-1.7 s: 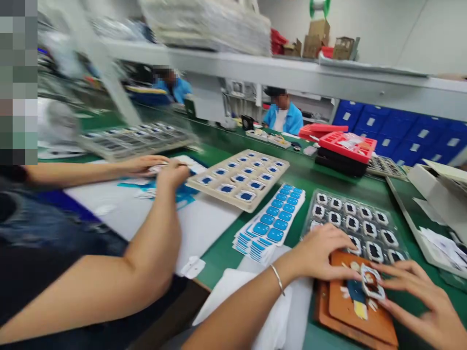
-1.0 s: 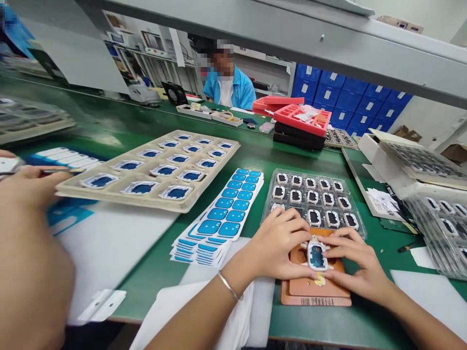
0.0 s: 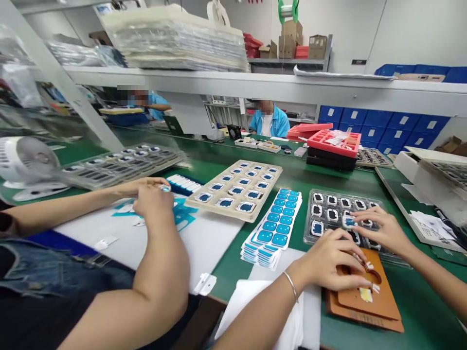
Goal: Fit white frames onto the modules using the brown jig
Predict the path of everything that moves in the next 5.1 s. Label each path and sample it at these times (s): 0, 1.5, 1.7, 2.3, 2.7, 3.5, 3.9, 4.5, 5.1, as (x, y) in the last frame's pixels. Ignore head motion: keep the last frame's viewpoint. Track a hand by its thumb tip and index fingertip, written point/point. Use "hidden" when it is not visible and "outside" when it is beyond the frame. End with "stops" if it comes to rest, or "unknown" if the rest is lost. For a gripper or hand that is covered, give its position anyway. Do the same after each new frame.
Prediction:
white plastic frame: (349, 223) (338, 232) stops
white plastic frame: (375, 240) (375, 240) (375, 240) (375, 240) (375, 241) hidden hidden (379, 266) (365, 270)
blue adhesive film: (349, 223) (338, 232) stops
blue adhesive film: hidden hidden (370, 232) (363, 273) (365, 275) (365, 283) (362, 284) (364, 278) (364, 272)
left hand: (371, 290)/(367, 277) (376, 312)/(372, 297) (376, 301)/(373, 294) (362, 270)/(360, 278) (368, 296)/(366, 287) (367, 308)/(365, 289) (363, 303)/(363, 286) (368, 300)/(362, 286) (370, 295)/(363, 259)
right hand: (356, 229)/(355, 225) (319, 220)/(323, 217) (367, 232)/(368, 236) (374, 291)/(364, 287) (378, 251)/(372, 247) unknown

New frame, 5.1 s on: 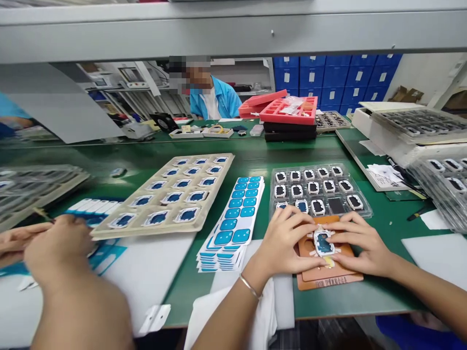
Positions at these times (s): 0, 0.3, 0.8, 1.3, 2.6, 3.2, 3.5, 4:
white plastic frame: (323, 242) (323, 244) (336, 201) (337, 207) hidden hidden hidden (343, 205)
white plastic frame: (318, 206) (318, 206) (318, 206) (318, 206) (318, 206) (318, 206) (327, 208) (340, 224)
blue adhesive film: (323, 243) (323, 245) (335, 201) (337, 207) hidden hidden hidden hidden
left hand: (330, 263)/(322, 230) (327, 263)/(320, 235) (309, 222)/(308, 216) (261, 220)/(248, 220) (257, 236)/(248, 231) (330, 272)/(329, 250) (331, 281)/(330, 254) (332, 282)/(332, 251)
right hand: (332, 255)/(328, 244) (332, 255)/(327, 247) (339, 205)/(337, 202) (340, 209)/(338, 210) (334, 213)/(324, 209) (333, 214)/(320, 214) (333, 212)/(325, 206) (349, 217)/(341, 210)

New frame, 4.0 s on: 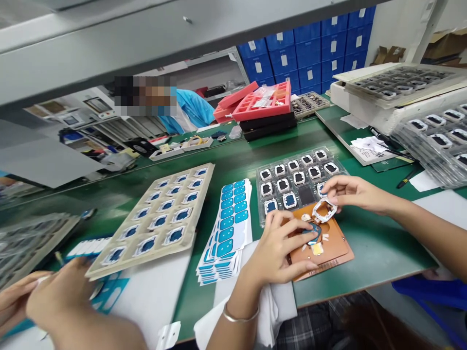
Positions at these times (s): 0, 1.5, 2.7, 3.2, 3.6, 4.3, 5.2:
white plastic frame: (324, 209) (325, 223) (325, 221) (314, 230) (311, 232) (315, 229) (312, 227)
left hand: (319, 269)/(319, 238) (314, 264)/(313, 236) (316, 263)/(316, 238) (316, 251)/(305, 221) (315, 248)/(306, 220) (314, 240)/(314, 215) (315, 246)/(311, 215)
right hand: (329, 201)/(322, 195) (338, 234)/(333, 230) (337, 232)/(330, 224) (324, 239)/(319, 230) (319, 242)/(314, 233) (321, 228)/(318, 220) (321, 221)/(313, 215)

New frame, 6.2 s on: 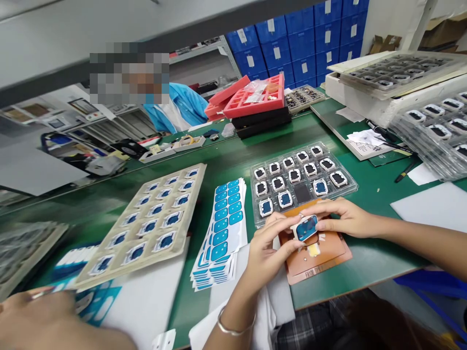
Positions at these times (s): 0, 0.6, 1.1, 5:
blue adhesive film: (306, 228) (309, 233) (314, 237) hidden
left hand: (302, 244)/(304, 218) (301, 241)/(298, 215) (301, 242)/(294, 216) unknown
right hand: (316, 230)/(297, 216) (316, 232)/(313, 230) (324, 233)/(321, 235) (217, 242)/(221, 235)

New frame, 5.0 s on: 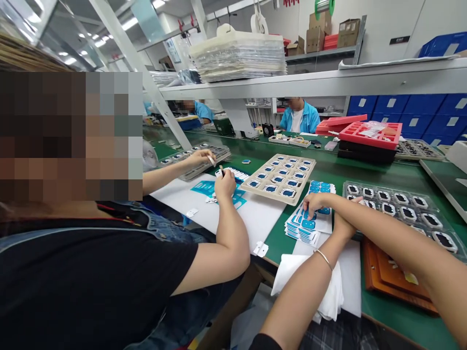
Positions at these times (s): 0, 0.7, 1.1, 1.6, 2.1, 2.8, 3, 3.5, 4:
white plastic frame: hidden (365, 216) (379, 214) (382, 217) (384, 220) (393, 207) (409, 200) (413, 229) (440, 238)
blue adhesive film: (309, 223) (327, 204) (403, 257) stops
right hand: (303, 215)/(304, 212) (330, 203)/(327, 201) (424, 261)/(403, 257) (416, 290)/(399, 257) (412, 305)/(398, 295) (322, 277)/(323, 281) (326, 276)/(322, 277) (440, 258)/(431, 246) (429, 245)/(428, 232)

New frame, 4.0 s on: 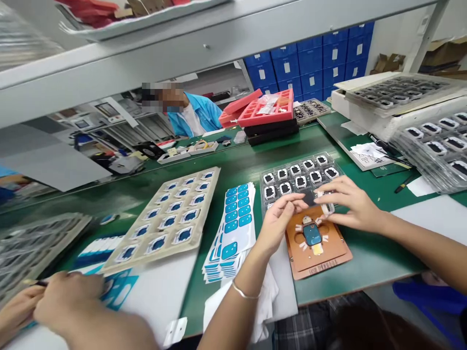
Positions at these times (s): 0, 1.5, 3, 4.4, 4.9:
white plastic frame: (325, 205) (310, 231) (314, 229) (295, 209) hidden
blue adhesive film: (312, 234) (311, 232) (315, 228) (295, 209) hidden
left hand: (293, 206)/(305, 199) (313, 245)/(302, 223) (318, 243)/(312, 214) (327, 252)/(322, 244) (325, 245)/(331, 244)
right hand: (322, 215)/(315, 206) (317, 247)/(311, 231) (323, 247)/(316, 216) (295, 192)/(292, 192) (240, 254)/(229, 244)

